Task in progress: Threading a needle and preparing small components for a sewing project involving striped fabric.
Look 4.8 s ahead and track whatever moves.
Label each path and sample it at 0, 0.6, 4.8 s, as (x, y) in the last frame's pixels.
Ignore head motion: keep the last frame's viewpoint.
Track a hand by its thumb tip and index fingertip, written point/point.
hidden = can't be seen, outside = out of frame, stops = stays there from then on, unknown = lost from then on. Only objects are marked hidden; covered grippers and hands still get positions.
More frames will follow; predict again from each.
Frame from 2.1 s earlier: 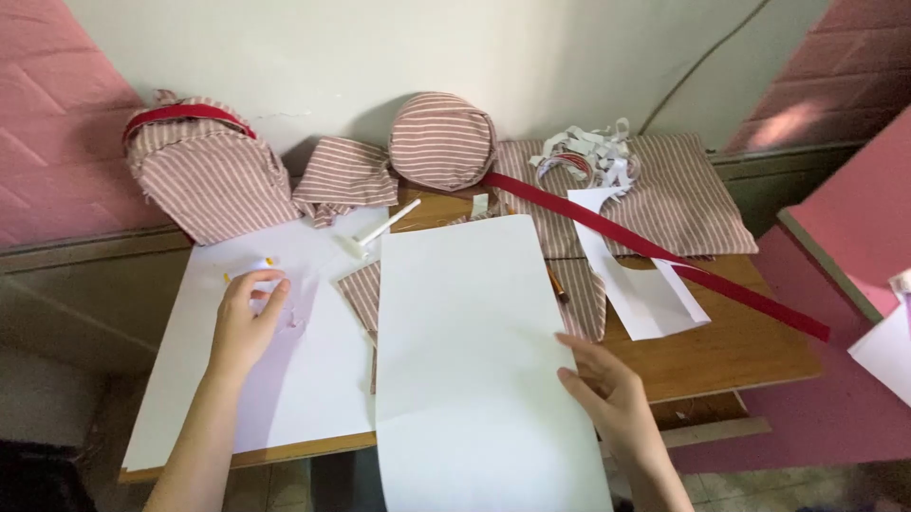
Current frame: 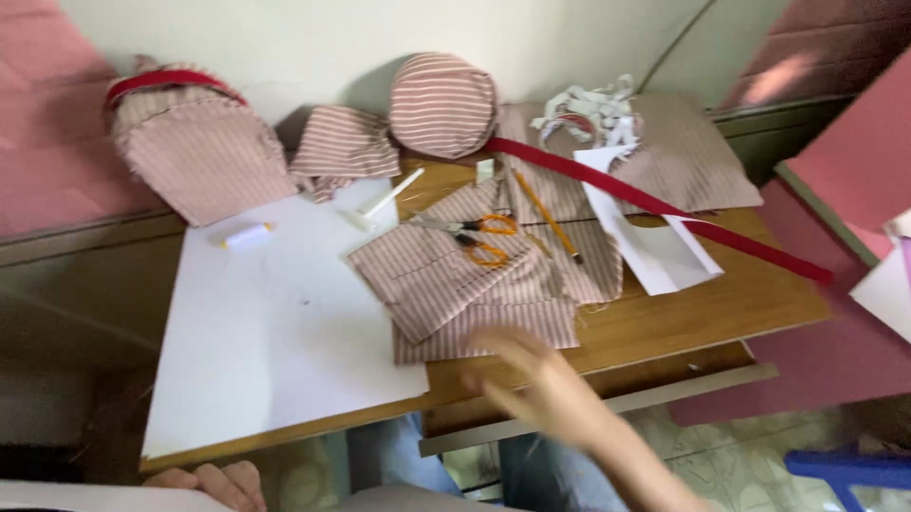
large white paper sheet: (93, 501) outside (75, 385)
flat striped fabric piece: (434, 270) (409, 266) (427, 283)
left hand: outside/(190, 480) outside (184, 467)/(180, 460)
right hand: (476, 381)/(468, 346) (463, 283)/(451, 277) unknown

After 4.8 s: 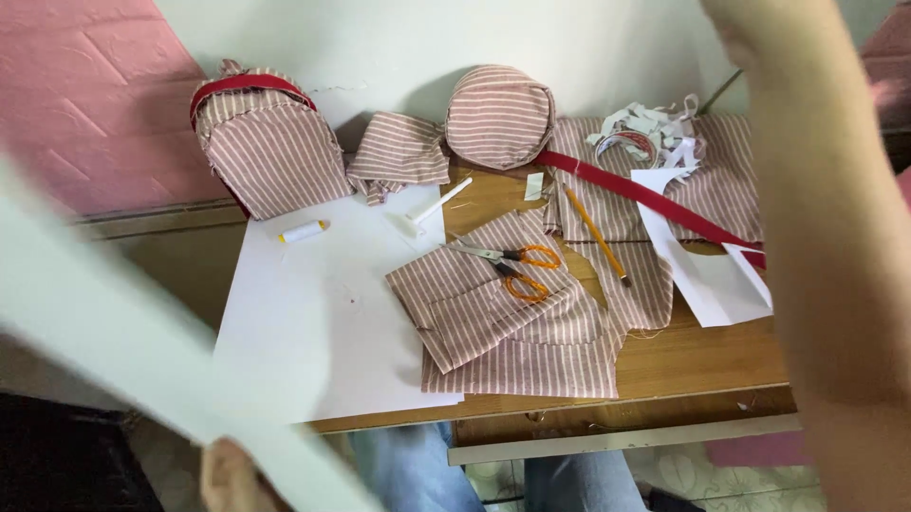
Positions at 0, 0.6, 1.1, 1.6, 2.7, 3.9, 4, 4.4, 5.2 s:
large white paper sheet: (142, 356) (466, 306) (479, 334) stops
length of white thread: hidden hidden (787, 88) (613, 187) (495, 232) (493, 232) (493, 231) (520, 262) (473, 210)
left hand: (235, 446)/(231, 438) (382, 305)/(387, 308) (417, 283)/(394, 256) (582, 151)/(603, 113) (426, 153)/(427, 153) (392, 179)/(396, 180) (391, 179)/(395, 179) (444, 203)/(438, 184) (423, 187)/(423, 181)

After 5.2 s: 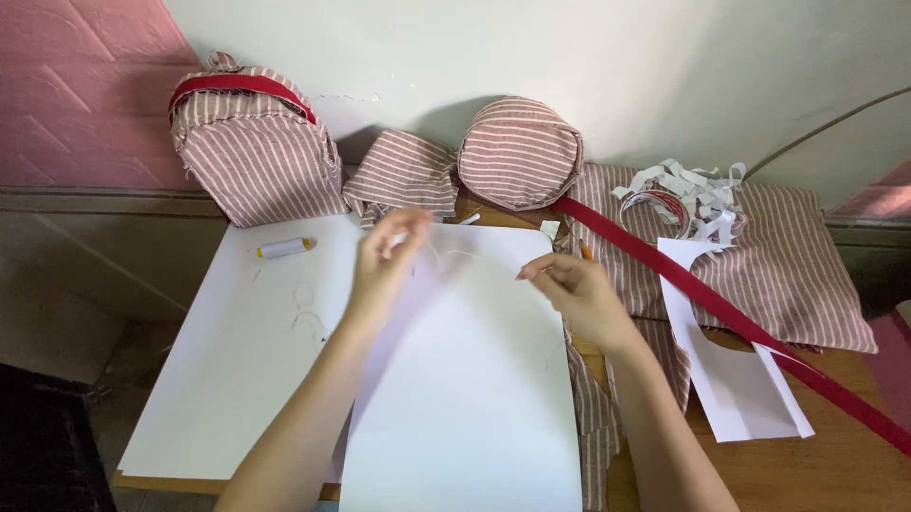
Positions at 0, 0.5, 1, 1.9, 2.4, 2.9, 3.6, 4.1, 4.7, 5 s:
length of white thread: (477, 256) (513, 217) (479, 277) (511, 286) (510, 286) (510, 282) (496, 269) stops
left hand: (423, 224)/(425, 215) (306, 192)/(316, 193) (423, 230)/(432, 232) (503, 290)/(508, 288) (503, 291)/(510, 289) (501, 287)/(508, 277) (467, 255)/(478, 243) (478, 267)/(467, 244) (485, 272)/(477, 250) (489, 274)/(482, 253)
right hand: (534, 277)/(524, 276) (688, 218)/(678, 229) (566, 247)/(561, 239) (534, 258)/(526, 258) (536, 257)/(527, 257) (525, 265)/(518, 264) (514, 275)/(510, 265) (521, 268)/(518, 265) (508, 284)/(509, 288) (511, 284)/(513, 290)

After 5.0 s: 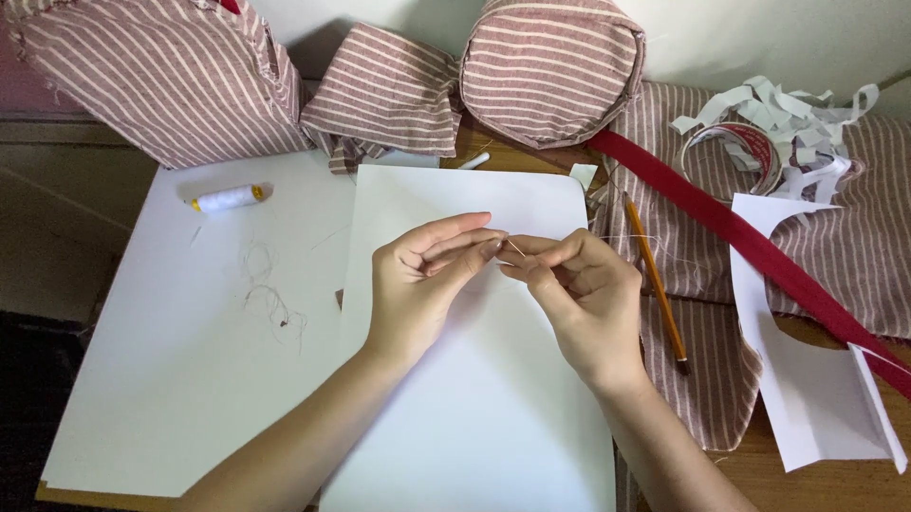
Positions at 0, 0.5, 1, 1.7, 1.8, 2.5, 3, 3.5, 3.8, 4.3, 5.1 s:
length of white thread: (510, 250) (513, 251) (514, 248) (504, 245) (505, 244) (496, 246) (499, 245) (501, 245) (499, 245) (501, 245) (529, 244)
sewing needle: (515, 249) (519, 250) (520, 246) (530, 225) (521, 222) (497, 247) stops
left hand: (500, 249)/(490, 216) (503, 252)/(492, 221) (505, 251)/(493, 220) (477, 236)/(446, 192) (473, 236)/(438, 191) (481, 249)/(448, 206) (479, 252)/(447, 211) (478, 252)/(446, 214) (479, 254)/(446, 218) stops
right hand: (529, 263)/(531, 271) (528, 263)/(531, 268) (529, 259)/(533, 266) (544, 244)/(541, 243) (538, 244)/(531, 236) (519, 255)/(511, 254) stops

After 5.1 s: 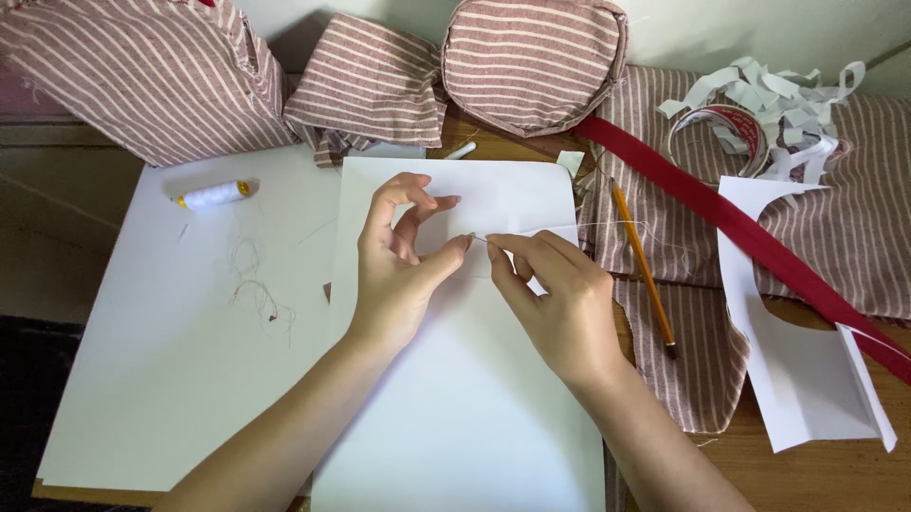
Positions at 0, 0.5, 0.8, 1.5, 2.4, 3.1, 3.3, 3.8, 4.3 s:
length of white thread: (512, 232) (514, 231) (493, 235) (492, 240) (489, 239) (499, 235) stops
left hand: (465, 244)/(431, 212) (474, 242)/(437, 211) (471, 243)/(436, 214) (483, 252)/(448, 237) (475, 248)/(440, 233) (479, 250)/(449, 236) (479, 252)/(452, 238) (474, 249)/(442, 229) (478, 250)/(446, 231)
right hand: (499, 247)/(491, 247) (497, 247)/(489, 245) (506, 249)/(503, 247) (498, 259)/(502, 258) (498, 252)/(502, 255) (497, 257)/(500, 263) stops

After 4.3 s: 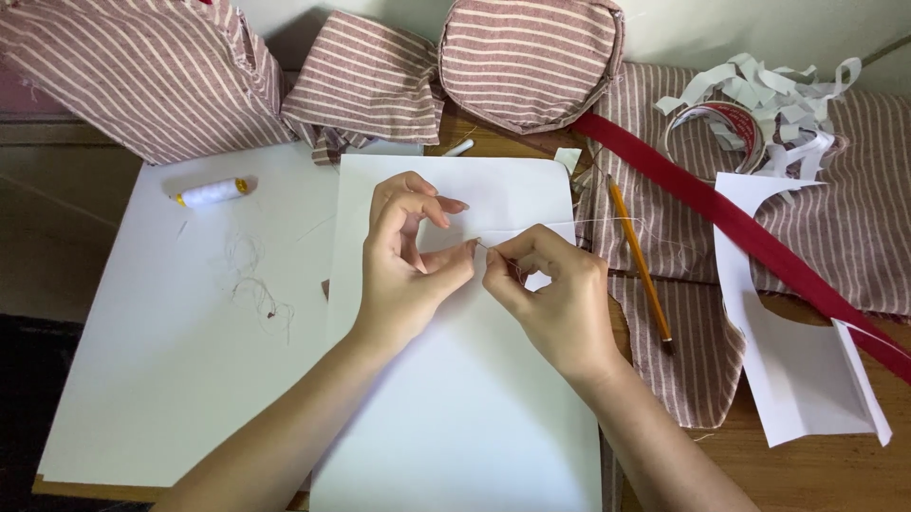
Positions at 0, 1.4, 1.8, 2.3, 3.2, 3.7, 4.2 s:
sewing needle: (483, 245) (485, 245) (486, 243) (485, 245) (489, 240) (492, 238) (495, 230)
left hand: (475, 247)/(443, 228) (475, 250)/(449, 234) (475, 249)/(448, 233) (472, 248)/(445, 232) (473, 243)/(440, 226) (487, 239)/(460, 199) (466, 226)/(411, 149)
right hand: (494, 253)/(494, 260) (494, 254)/(496, 264) (495, 254)/(497, 264) (491, 256)/(495, 264) (498, 251)/(498, 257) (495, 249)/(496, 252) (508, 237)/(506, 239)

